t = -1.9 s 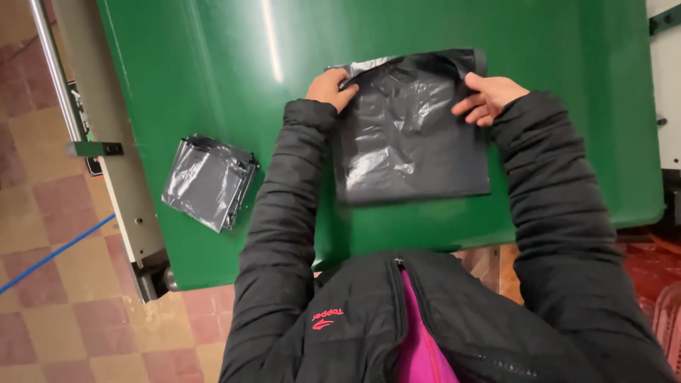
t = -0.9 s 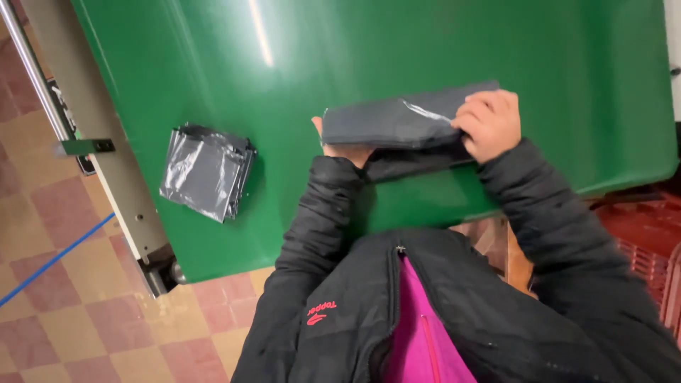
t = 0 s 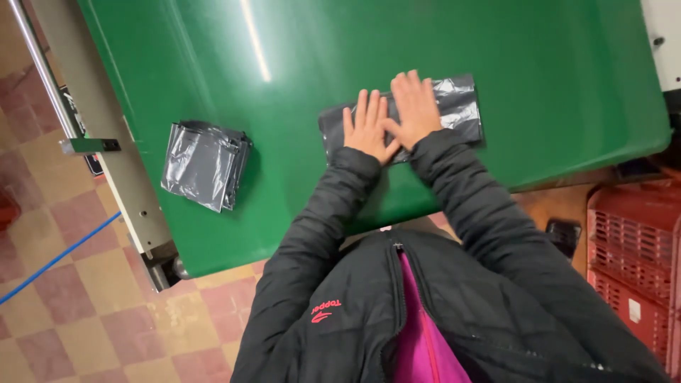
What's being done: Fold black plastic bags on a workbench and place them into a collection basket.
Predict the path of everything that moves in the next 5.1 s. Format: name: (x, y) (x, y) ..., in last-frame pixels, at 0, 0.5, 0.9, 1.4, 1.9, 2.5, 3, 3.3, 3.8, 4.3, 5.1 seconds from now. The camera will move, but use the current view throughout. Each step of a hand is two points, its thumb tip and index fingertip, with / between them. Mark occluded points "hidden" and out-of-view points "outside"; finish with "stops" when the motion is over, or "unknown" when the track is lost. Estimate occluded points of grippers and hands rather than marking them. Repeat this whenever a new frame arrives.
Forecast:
black plastic bag: (402, 120) (407, 123) (428, 143) (445, 133) (440, 132) (209, 194) (184, 174) (181, 178) (153, 175) (176, 173) (226, 185)
stack of folded black bags: (204, 165) (204, 165) (204, 165) (204, 165) (204, 165) (204, 165) (204, 165) (204, 165) (206, 155) (217, 163) (243, 190)
left hand: (401, 140)/(383, 99) (360, 174)/(356, 170) (385, 133)/(390, 158) (404, 134)/(392, 133) (416, 123)/(404, 118) (174, 191)/(168, 189) (223, 202)/(240, 203) (209, 204)/(222, 206) (186, 146)/(177, 147) (210, 142)/(194, 142) (47, 234)/(31, 230)
right hand: (383, 124)/(398, 81) (389, 180)/(383, 140) (427, 184)/(425, 185) (449, 167)/(439, 157) (454, 162)/(450, 168) (265, 159)/(258, 151) (234, 126)/(225, 120) (234, 122)/(230, 115) (195, 206)/(175, 169) (206, 195)/(188, 160) (253, 170)/(247, 157)

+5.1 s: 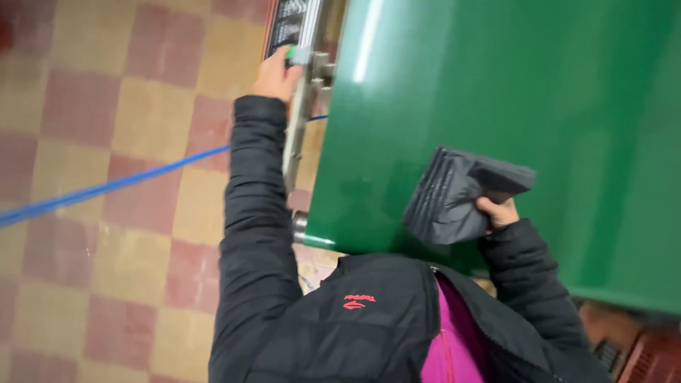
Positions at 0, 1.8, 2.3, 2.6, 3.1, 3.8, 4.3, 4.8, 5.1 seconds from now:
black plastic bag: (473, 196) outside outside hidden hidden hidden hidden hidden hidden
stack of folded black bags: (447, 198) outside outside hidden hidden hidden hidden hidden hidden
right hand: (476, 196)/(475, 179) outside (598, 365)/(599, 345) (476, 253)/(456, 239) (500, 218)/(464, 205) (521, 218)/(532, 196) (500, 227)/(505, 205) (478, 227)/(463, 207) (508, 174)/(466, 177)

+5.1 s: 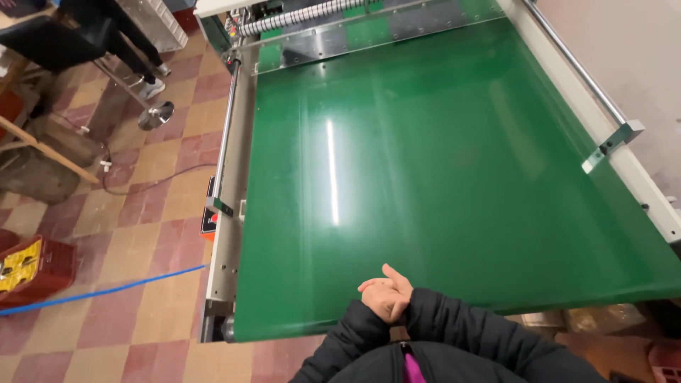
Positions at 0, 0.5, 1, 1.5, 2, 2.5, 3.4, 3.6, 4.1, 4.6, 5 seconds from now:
left hand: (371, 356)/(367, 326) (411, 294)/(406, 267) (403, 280)/(411, 289) (365, 267)/(397, 252) (362, 266)/(404, 258) (392, 287)/(402, 254) (356, 262)/(374, 293) (362, 263)/(375, 291) (368, 270)/(380, 291) (375, 289)/(381, 300) (394, 288)/(396, 292)
right hand: (383, 263)/(362, 287) (389, 240)/(361, 246) (364, 274)/(354, 280) (370, 258)/(373, 237) (381, 265)/(373, 261) (379, 259)/(380, 254) (381, 278)/(374, 262) (381, 283)/(372, 265) (386, 327)/(367, 303) (383, 323)/(368, 308) (377, 269)/(358, 295)

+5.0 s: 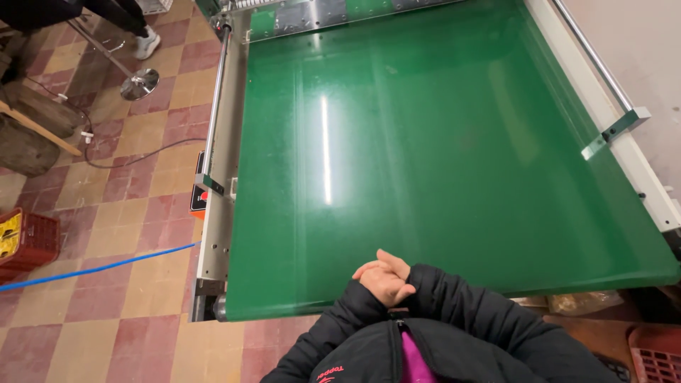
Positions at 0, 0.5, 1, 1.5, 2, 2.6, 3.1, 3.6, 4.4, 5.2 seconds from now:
black plastic bag: hidden hidden (310, 50) (310, 50) (310, 50) (320, 162) (351, 190) (359, 189) (346, 191) (367, 222)
left hand: (395, 272)/(397, 276) (398, 266)/(396, 272) (359, 279)/(349, 284) (369, 300)/(354, 274) (368, 266)/(351, 233) (333, 239)/(328, 229) (317, 213)/(314, 207) (318, 167)/(311, 165) (300, 201)/(308, 197) (347, 224)/(340, 226)
right hand: (378, 253)/(357, 278) (389, 238)/(360, 258) (432, 248)/(424, 247) (416, 235)/(414, 229) (391, 214)/(395, 216) (373, 222)/(382, 220) (428, 202)/(427, 220) (384, 154)/(394, 137) (385, 206)/(380, 202) (388, 236)/(386, 236)

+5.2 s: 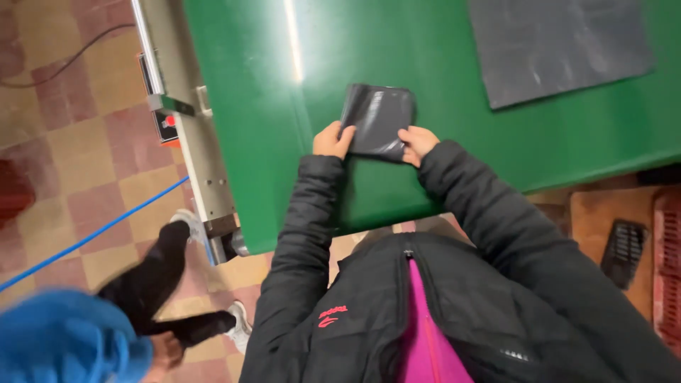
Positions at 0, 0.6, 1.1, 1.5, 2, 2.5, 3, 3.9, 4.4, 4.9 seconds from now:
black plastic bag: (378, 122) (363, 122) (363, 122) (363, 122) (363, 122) (363, 122) (363, 122) (363, 122) (363, 122) (358, 95)
black plastic bag: (559, 48) outside outside (588, 14) (532, 85) (521, 76) (537, 102) (572, 110) (577, 105) (403, 107)
left hand: (352, 127)/(343, 131) (525, 113)/(521, 76) (571, 103)/(551, 59) (538, 125)/(533, 116) (465, 47)/(459, 41) (530, 78)/(524, 57) (431, 111)/(456, 110) (546, 143)/(534, 150) (553, 91)/(540, 82) (369, 107)/(355, 108)
right hand: (400, 131)/(396, 131) (604, 55)/(649, 42) (616, 31)/outside outside/(667, 82) (567, 9)/(577, 3) (528, 35)/(529, 14) (591, 107)/(587, 102) (541, 166)/(536, 155) (574, 134)/(570, 126) (414, 123)/(415, 102)

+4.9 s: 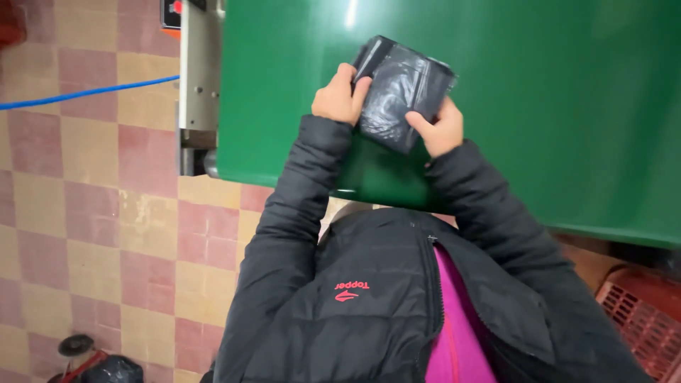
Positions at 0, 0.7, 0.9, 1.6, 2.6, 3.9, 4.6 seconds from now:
black plastic bag: (372, 64) (376, 105) (379, 168) outside outside hidden hidden
black plastic bag: (406, 96) (387, 112) (407, 184) outside outside hidden hidden
black plastic bag: hidden hidden hidden hidden outside (264, 3) (335, 64)
left hand: (374, 81)/(360, 77) (357, 92)/(344, 79) (366, 153)/(366, 140) (421, 216)/(418, 207) (423, 216)/(406, 217) (314, 121)/(311, 99) (287, 69)/(286, 65)
right hand: (414, 117)/(424, 95) (376, 124)/(405, 62) (379, 155)/(380, 110) outside (456, 215)/(460, 206) (347, 93)/(370, 79) (421, 92)/(426, 95)

